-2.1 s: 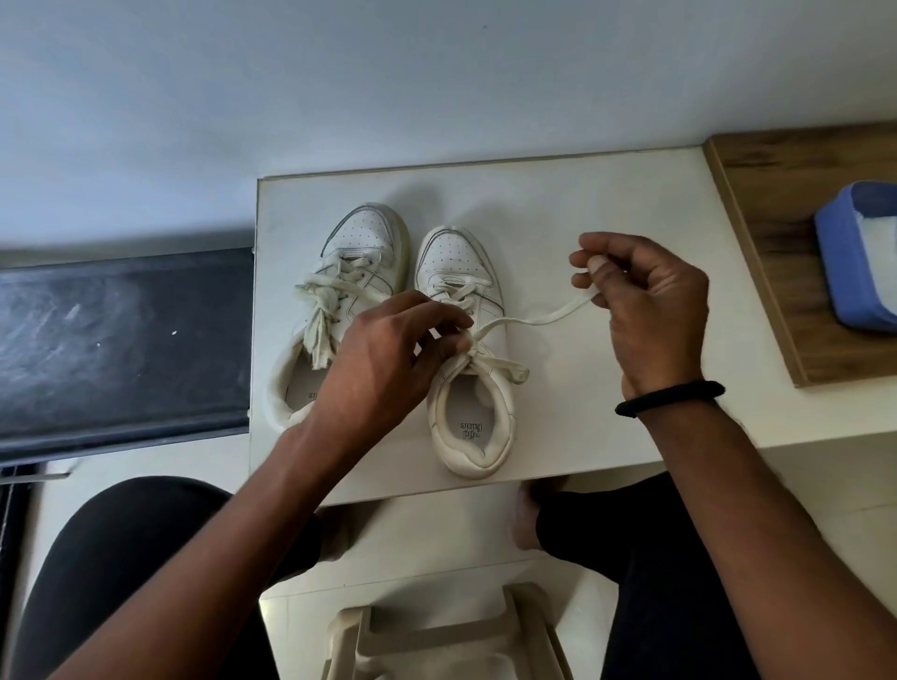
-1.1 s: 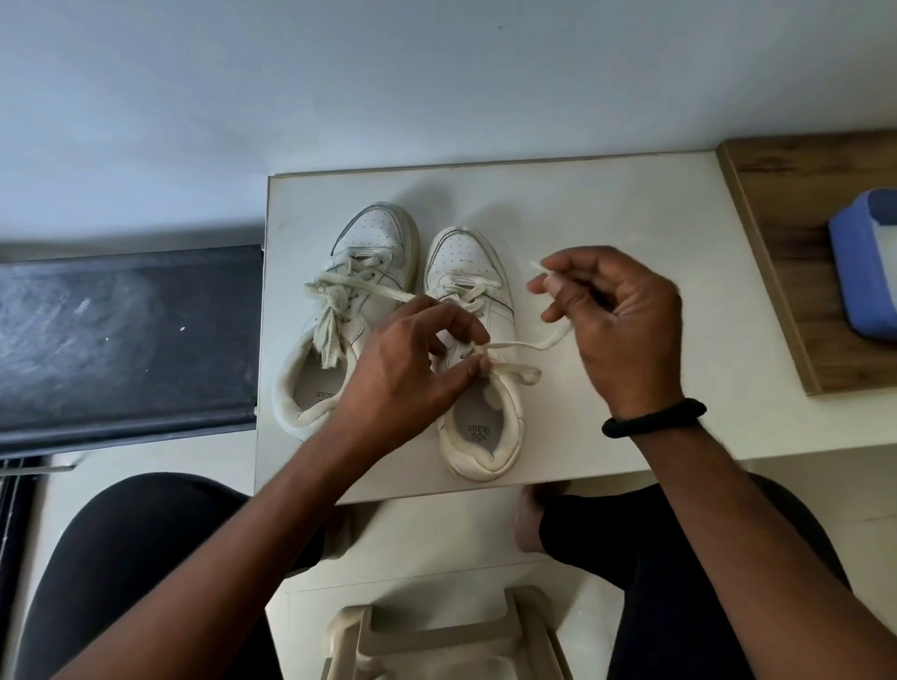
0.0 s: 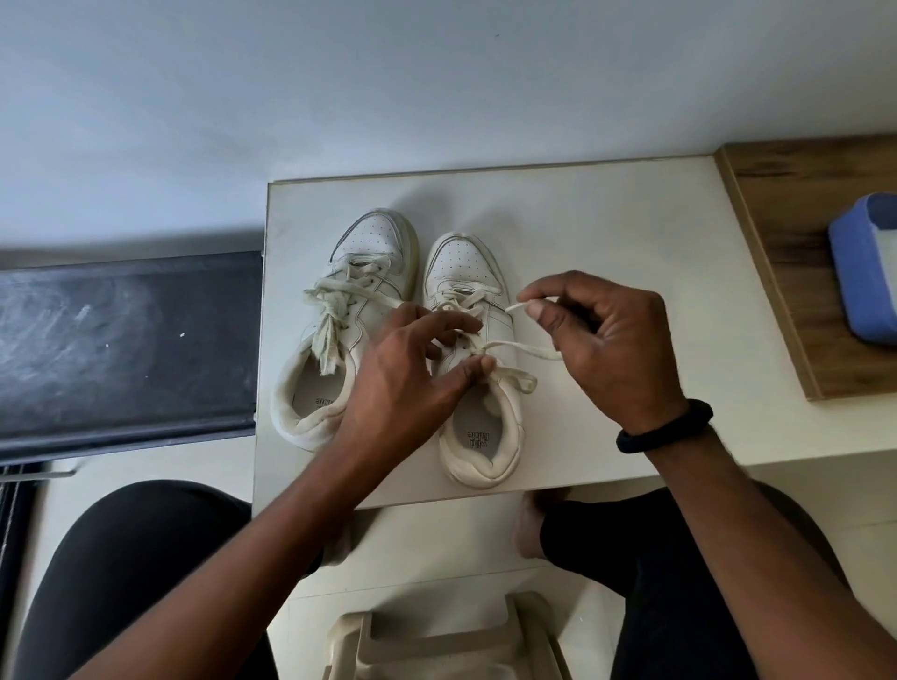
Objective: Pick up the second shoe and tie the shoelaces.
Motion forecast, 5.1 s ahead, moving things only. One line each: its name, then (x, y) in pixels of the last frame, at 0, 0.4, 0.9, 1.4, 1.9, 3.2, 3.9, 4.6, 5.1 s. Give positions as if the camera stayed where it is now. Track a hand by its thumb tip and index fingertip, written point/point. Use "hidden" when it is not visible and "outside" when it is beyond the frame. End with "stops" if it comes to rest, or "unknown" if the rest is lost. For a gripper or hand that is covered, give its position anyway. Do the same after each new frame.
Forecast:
left hand: (492, 357)/(482, 325) (470, 351)/(469, 335) (469, 346)/(468, 344) (467, 341)/(466, 340) (470, 348)/(469, 347) (475, 355)/(466, 355) (472, 348)/(470, 344) (470, 347)/(470, 343) (478, 351)/(477, 350)
right hand: (533, 300)/(525, 298) (500, 348)/(516, 359) (497, 348)/(514, 357) (496, 334)/(499, 350) (488, 350)/(498, 367) (493, 350)/(496, 356) (498, 363)/(496, 358) (490, 365)/(492, 349) (501, 374)/(498, 359)

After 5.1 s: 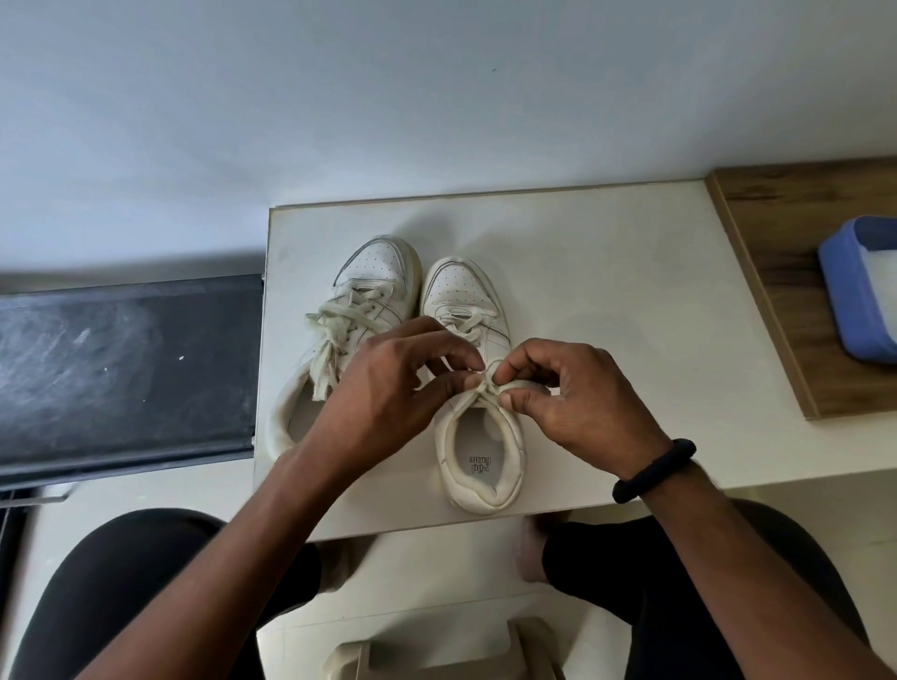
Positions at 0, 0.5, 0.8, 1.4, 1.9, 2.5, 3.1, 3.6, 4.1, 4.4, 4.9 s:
left hand: (476, 376)/(475, 374) (456, 364)/(457, 368) (440, 353)/(444, 353) (411, 339)/(420, 332) (384, 329)/(389, 327) (435, 365)/(437, 369) (407, 366)/(421, 337) (360, 282)/(360, 281) (442, 304)/(458, 295) (427, 301)/(415, 293) (480, 380)/(455, 360)
right hand: (500, 398)/(496, 383) (459, 402)/(471, 357) (476, 390)/(490, 382) (482, 389)/(505, 392) (483, 390)/(509, 396) (489, 400)/(495, 394) (485, 327)/(478, 321) (498, 322)/(493, 318) (455, 345)/(467, 278) (529, 301)/(520, 302) (584, 266)/(558, 288)

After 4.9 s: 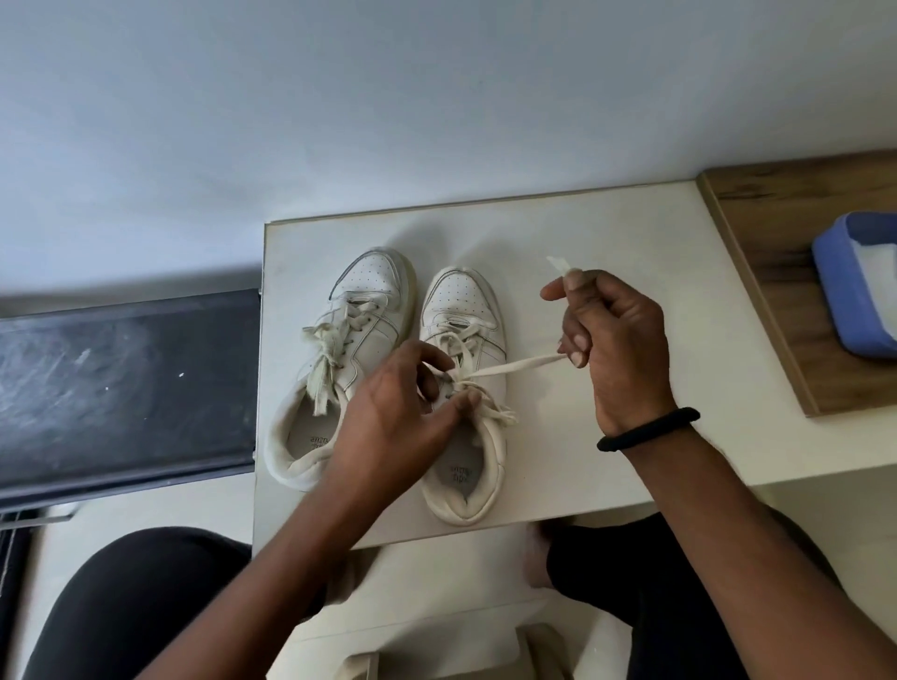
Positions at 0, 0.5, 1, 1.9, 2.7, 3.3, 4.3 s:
left hand: (474, 389)/(449, 370) (460, 393)/(470, 378) (453, 397)/(455, 383) (452, 395)/(457, 386) (444, 390)/(460, 379) (438, 388)/(450, 382) (472, 405)/(459, 389)
right hand: (574, 273)/(548, 296) (524, 320)/(520, 349) (484, 372)/(473, 365) (480, 374)/(466, 376) (473, 374)/(465, 371) (468, 394)/(465, 384) (467, 380)/(459, 376)

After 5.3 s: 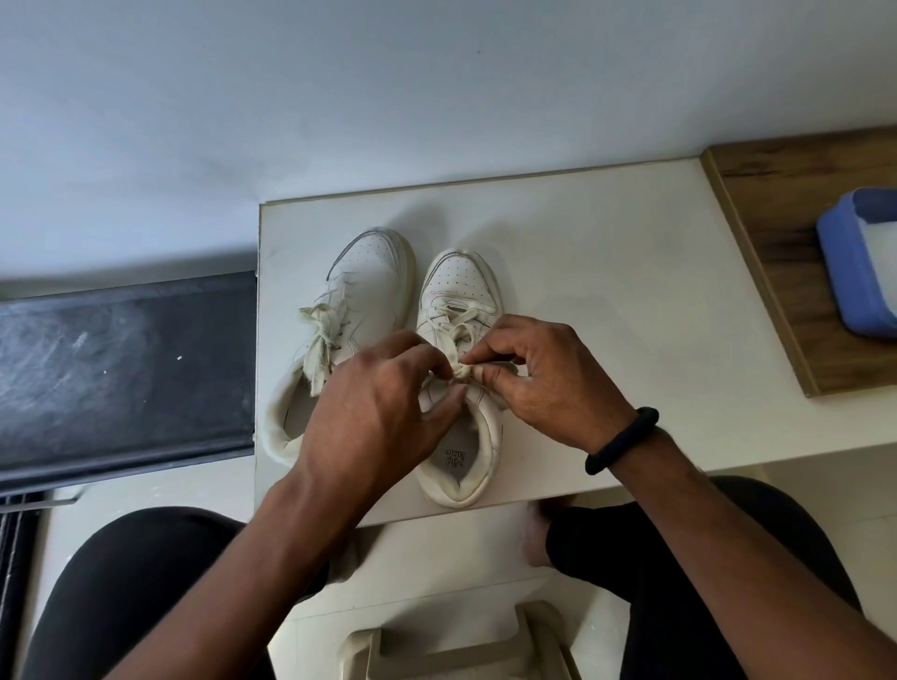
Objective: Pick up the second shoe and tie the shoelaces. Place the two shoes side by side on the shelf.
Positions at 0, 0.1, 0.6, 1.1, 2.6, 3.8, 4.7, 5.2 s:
left hand: (460, 381)/(446, 379) (461, 376)/(441, 379) (446, 442)/(434, 427) (457, 426)/(441, 429) (438, 385)/(430, 396) (440, 457)/(431, 440) (458, 430)/(450, 429) (344, 324)/(301, 277)
right hand: (474, 366)/(461, 358) (472, 366)/(462, 357) (487, 348)/(467, 354) (482, 379)/(465, 360) (464, 388)/(449, 361) (507, 347)/(458, 343) (466, 347)/(472, 319) (504, 318)/(528, 296)

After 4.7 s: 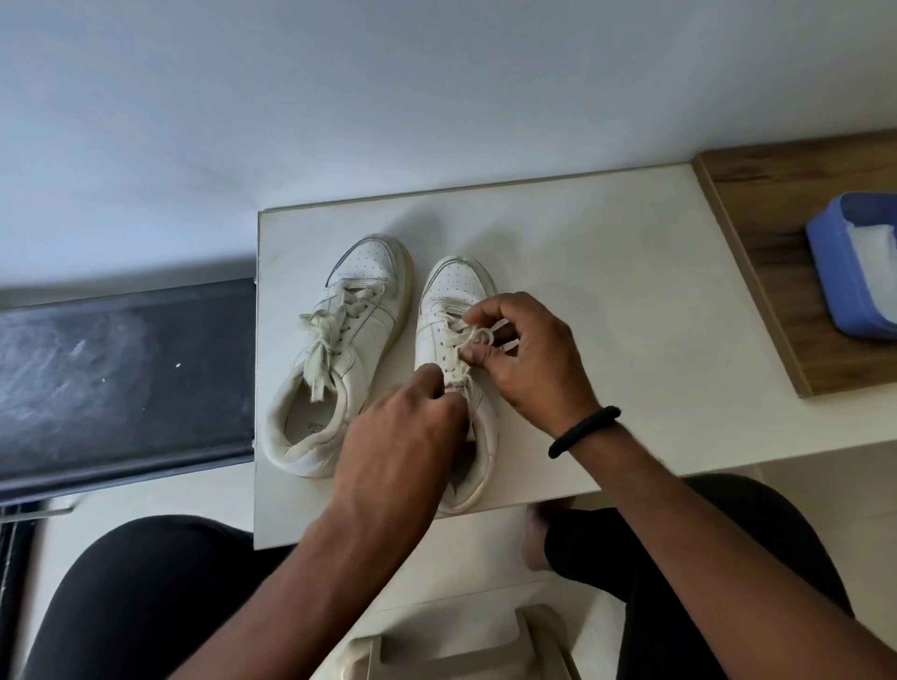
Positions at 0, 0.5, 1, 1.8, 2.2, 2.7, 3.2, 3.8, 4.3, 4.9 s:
white sneaker: (338, 352) (338, 352) (351, 355) (376, 357) (362, 369) (347, 177) hidden hidden hidden outside
white sneaker: (457, 383) (456, 384) (456, 373) (459, 344) (462, 348) (482, 226) hidden hidden hidden outside
left hand: (455, 434)/(447, 434) (341, 330)/(298, 284) (394, 388)/(355, 294) (373, 398)/(370, 309) (356, 411)/(374, 306) (337, 282)/(342, 158) unknown
right hand: (462, 352)/(468, 324) (499, 323)/(523, 301) (459, 395)/(466, 314) (483, 365)/(460, 289) (478, 375)/(454, 290) (502, 291)/(496, 155) unknown

